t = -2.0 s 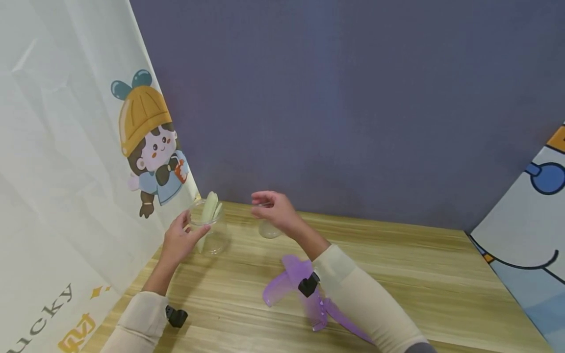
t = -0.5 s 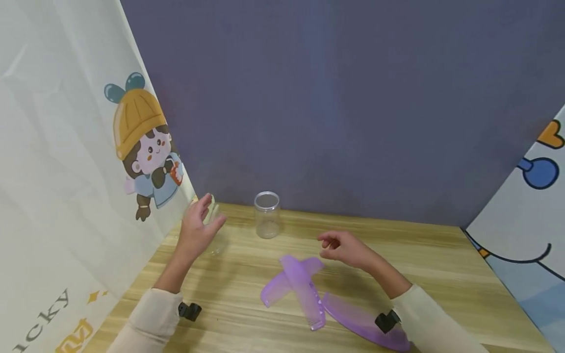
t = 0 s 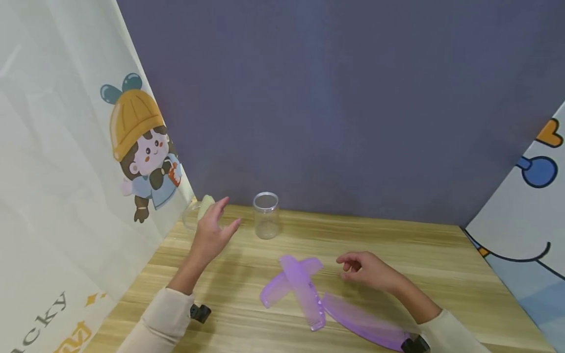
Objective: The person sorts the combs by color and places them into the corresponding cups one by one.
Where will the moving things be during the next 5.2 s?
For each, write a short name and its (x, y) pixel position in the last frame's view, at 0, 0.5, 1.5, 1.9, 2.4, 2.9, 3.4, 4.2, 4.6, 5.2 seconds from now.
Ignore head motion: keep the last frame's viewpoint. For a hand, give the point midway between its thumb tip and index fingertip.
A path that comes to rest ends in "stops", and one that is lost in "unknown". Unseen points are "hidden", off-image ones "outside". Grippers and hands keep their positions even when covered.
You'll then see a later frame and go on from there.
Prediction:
purple comb: (365, 325) (365, 325) (365, 325) (364, 322) (364, 320) (364, 315) (363, 307) (361, 291) (357, 282) (346, 266)
left hand: (234, 210) (250, 216) (262, 206) stops
right hand: (342, 272) (361, 295) (389, 336) (388, 339) (394, 337) (395, 328) (393, 314) (397, 287) (393, 276) (383, 262)

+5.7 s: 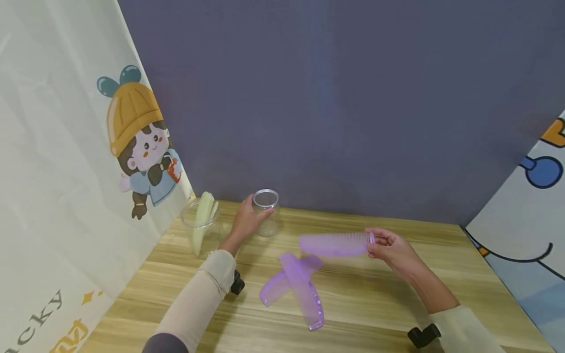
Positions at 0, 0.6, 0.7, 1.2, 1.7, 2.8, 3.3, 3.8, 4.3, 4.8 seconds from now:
purple comb: (336, 245) (321, 218) (318, 215) (304, 205) (298, 200) (266, 205) stops
right hand: (370, 240) (352, 215) (349, 212) (334, 201) (326, 194) (317, 222) (322, 256) (323, 281) (319, 300) (312, 308)

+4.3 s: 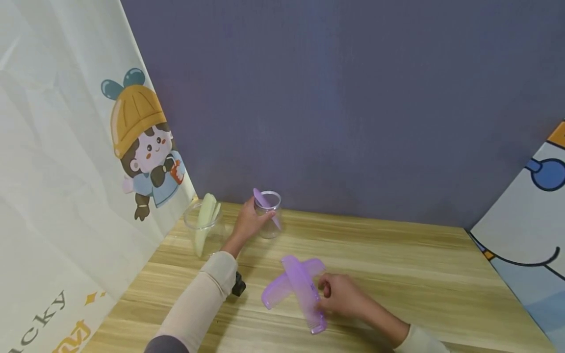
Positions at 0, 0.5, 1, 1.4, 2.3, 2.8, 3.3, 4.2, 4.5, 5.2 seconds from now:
purple comb: (305, 292) (304, 292) (304, 285) (305, 280) (314, 264) (314, 257) (316, 252) (316, 234) (316, 227) (312, 201)
right hand: (320, 303) (313, 312) (322, 312) (332, 305) (341, 272) (340, 260) (341, 254) (343, 233) (344, 226) (339, 202)

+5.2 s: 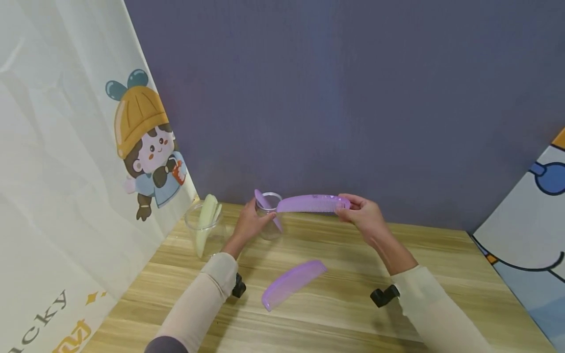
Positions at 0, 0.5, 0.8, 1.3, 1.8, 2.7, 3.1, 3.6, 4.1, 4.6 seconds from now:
purple comb: (313, 203) (303, 194) (299, 192) (290, 189) (277, 187) (278, 180) (277, 180) (277, 181) (278, 181) (268, 206)
right hand: (341, 204) (326, 193) (320, 189) (307, 178) (286, 177) (289, 173) (287, 162) (286, 160) (284, 161) (277, 170)

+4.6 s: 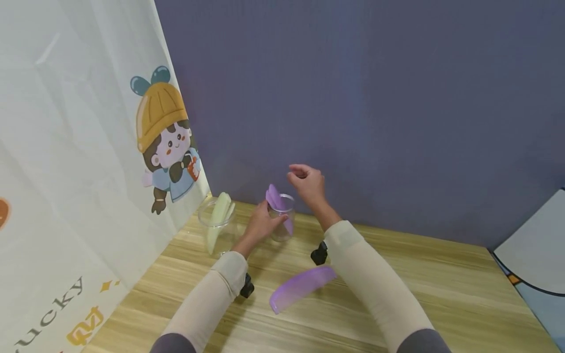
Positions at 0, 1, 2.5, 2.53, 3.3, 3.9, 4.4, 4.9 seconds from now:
purple comb: (302, 286) (302, 286) (303, 286) (303, 286) (308, 283) (309, 278) (315, 260) (322, 227)
right hand: (291, 171) (312, 225) (328, 278) (328, 278) (333, 273) (335, 266) (341, 249) (350, 222)

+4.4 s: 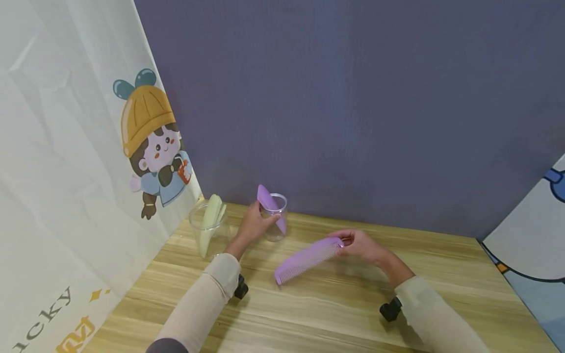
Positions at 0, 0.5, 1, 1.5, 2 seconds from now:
purple comb: (308, 259) (315, 226) (315, 202) (309, 193) (302, 192)
right hand: (335, 247) (343, 220) (344, 200) (335, 190) (325, 185)

